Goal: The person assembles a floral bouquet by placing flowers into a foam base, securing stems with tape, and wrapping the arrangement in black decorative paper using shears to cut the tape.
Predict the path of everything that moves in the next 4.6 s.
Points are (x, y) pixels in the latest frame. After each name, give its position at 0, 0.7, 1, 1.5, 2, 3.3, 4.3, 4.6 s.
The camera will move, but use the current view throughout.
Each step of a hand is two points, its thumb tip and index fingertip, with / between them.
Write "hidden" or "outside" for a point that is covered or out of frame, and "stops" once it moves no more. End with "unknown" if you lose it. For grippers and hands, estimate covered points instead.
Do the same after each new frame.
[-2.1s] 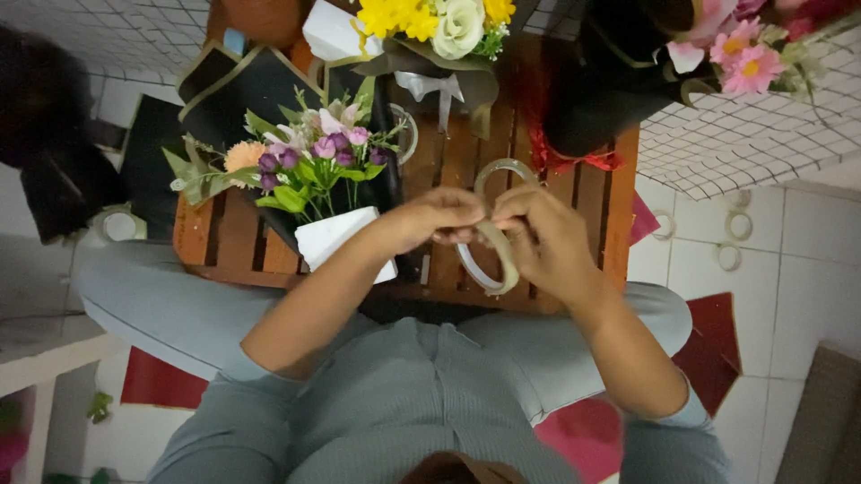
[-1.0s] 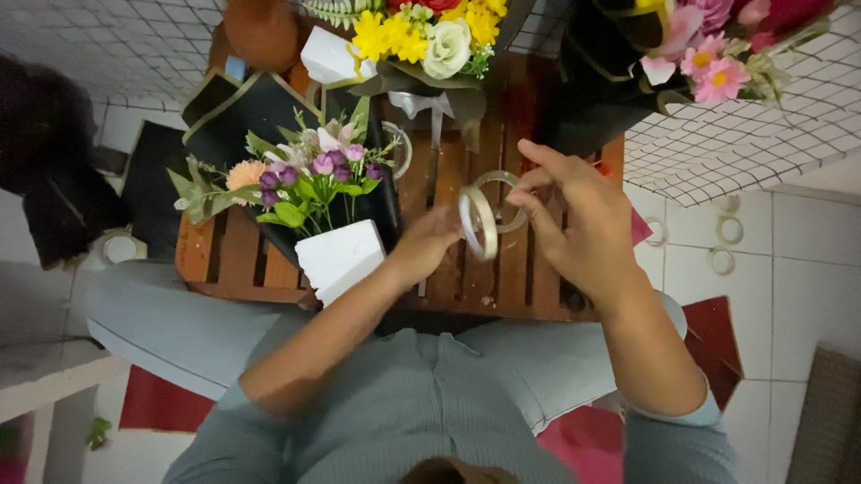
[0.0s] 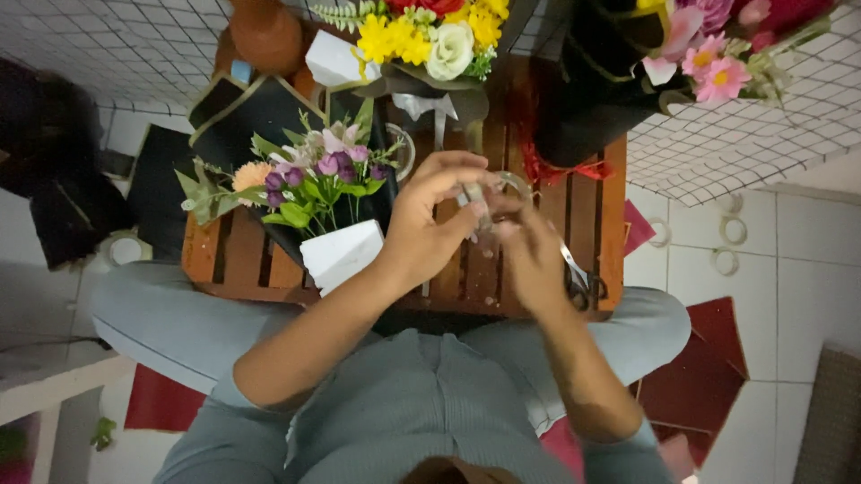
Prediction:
clear tape roll with white core: (476, 215) (468, 224) (466, 230) (458, 251) (450, 261) (446, 283) (480, 280) (499, 270)
black-handled scissors: (577, 273) (577, 273) (577, 273) (575, 266) (580, 258) (564, 242) (567, 235) (568, 233)
left hand: (481, 201)/(495, 178) (475, 217)/(486, 177) (470, 208)/(483, 173) (473, 212)/(490, 166) (470, 230)/(487, 177) (481, 256)/(510, 212) (490, 266)/(515, 209) (503, 269)/(523, 185)
right hand: (497, 222)/(486, 207) (469, 223)/(463, 230) (494, 241)/(488, 234) (582, 292)/(589, 271) (598, 299)/(589, 257) (594, 271)/(567, 239) (521, 217)/(518, 206) (566, 257)/(567, 250)

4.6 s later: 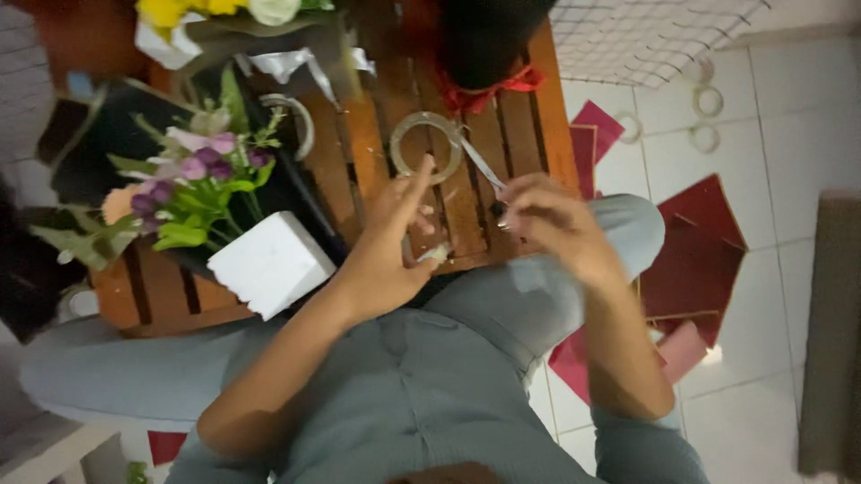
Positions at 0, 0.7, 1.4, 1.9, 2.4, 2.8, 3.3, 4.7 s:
clear tape roll with white core: (429, 259) (433, 242) (410, 238) (392, 266) (381, 248) (389, 241) (396, 244) (382, 239)
black-handled scissors: (495, 188) (495, 188) (495, 188) (495, 188) (495, 188) (495, 188) (495, 188) (513, 196)
left hand: (434, 256)/(431, 156) (431, 241)/(418, 142) (416, 240)/(406, 169) (413, 235)/(414, 199) (393, 208)/(391, 170) (393, 232)/(394, 178) (398, 233)/(398, 173) (393, 239)/(386, 157)
right hand: (509, 216)/(510, 208) (569, 181)/(582, 175) (436, 200)/(444, 210) (401, 193)/(406, 193) (384, 276)/(389, 259) (394, 262)/(387, 268) (403, 253)/(402, 274) (537, 231)/(528, 192)

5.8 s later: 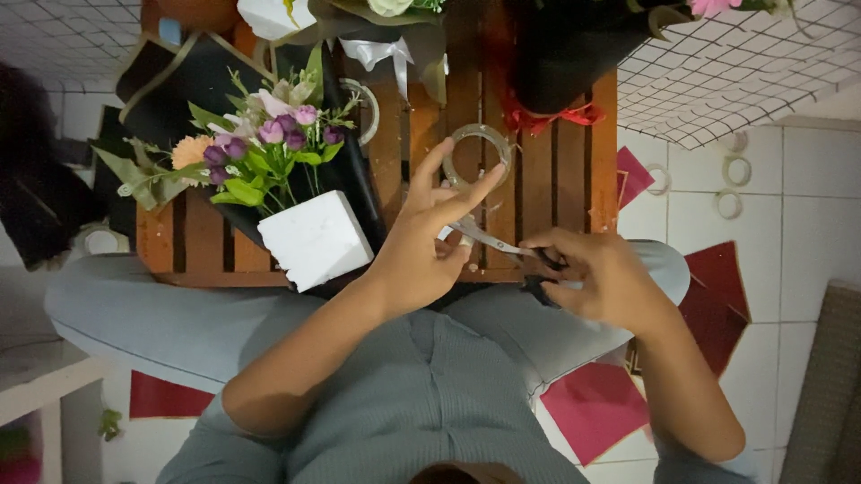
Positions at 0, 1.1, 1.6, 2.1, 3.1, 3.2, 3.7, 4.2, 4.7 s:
clear tape roll with white core: (452, 235) (502, 213) (551, 205) stops
black-handled scissors: (514, 251) (550, 222) stops
purple and pink bouquet on white foam with black paper: (270, 159) (270, 159) (270, 159) (270, 159) (294, 155) (296, 159) (299, 164) (291, 165) (288, 168)
left hand: (464, 245)/(502, 169) (488, 248)/(471, 166) (413, 273)/(411, 178) (366, 256)/(395, 190) (329, 245)/(254, 220) (334, 245)/(257, 214) (326, 245)/(237, 207) (363, 269)/(233, 207) (349, 267)/(242, 216)
right hand: (544, 287)/(524, 247) (508, 222)/(508, 231) (483, 192)/(474, 164) (389, 204)/(392, 180) (388, 217)/(442, 150) (387, 221)/(435, 153) (393, 233)/(407, 169) (375, 266)/(390, 191) (388, 246)/(395, 199)

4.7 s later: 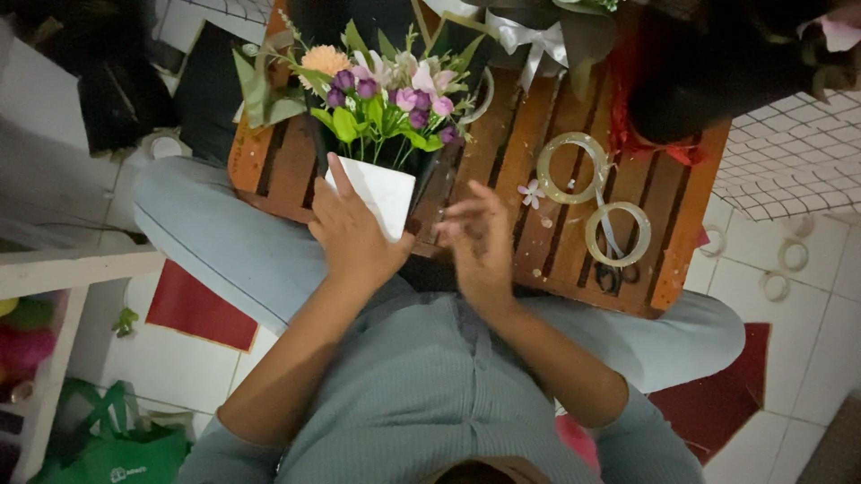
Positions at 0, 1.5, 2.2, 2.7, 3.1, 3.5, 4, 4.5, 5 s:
purple and pink bouquet on white foam with black paper: (377, 124) (351, 79) (355, 72) (341, 67) (331, 55) (333, 55) (316, 48) (306, 55) (318, 64)
left hand: (405, 237)/(327, 157) (324, 238)/(250, 97) (337, 230)/(234, 96) (337, 225)/(232, 91) (327, 220)/(221, 91) (333, 218)/(208, 86) (342, 211)/(201, 102) (364, 199)/(207, 132) (369, 210)/(230, 151)
right hand: (457, 226)/(475, 182) (332, 204)/(316, 200) (324, 195)/(305, 162) (330, 199)/(325, 202) (358, 210)/(327, 195) (362, 212)/(363, 206) (364, 189)/(365, 186) (395, 189)/(412, 191) (402, 187)/(406, 163)

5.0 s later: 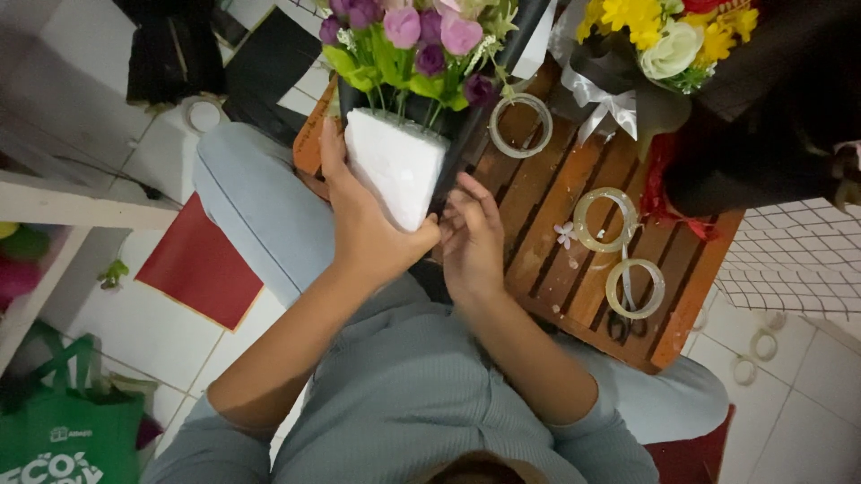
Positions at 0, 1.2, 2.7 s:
purple and pink bouquet on white foam with black paper: (410, 70) (476, 117) (461, 159)
left hand: (430, 209)/(327, 126) (475, 244)/(382, 162) (419, 173)/(414, 193)
right hand: (457, 196)/(460, 176) (447, 231)/(472, 186) (455, 270)/(490, 211)

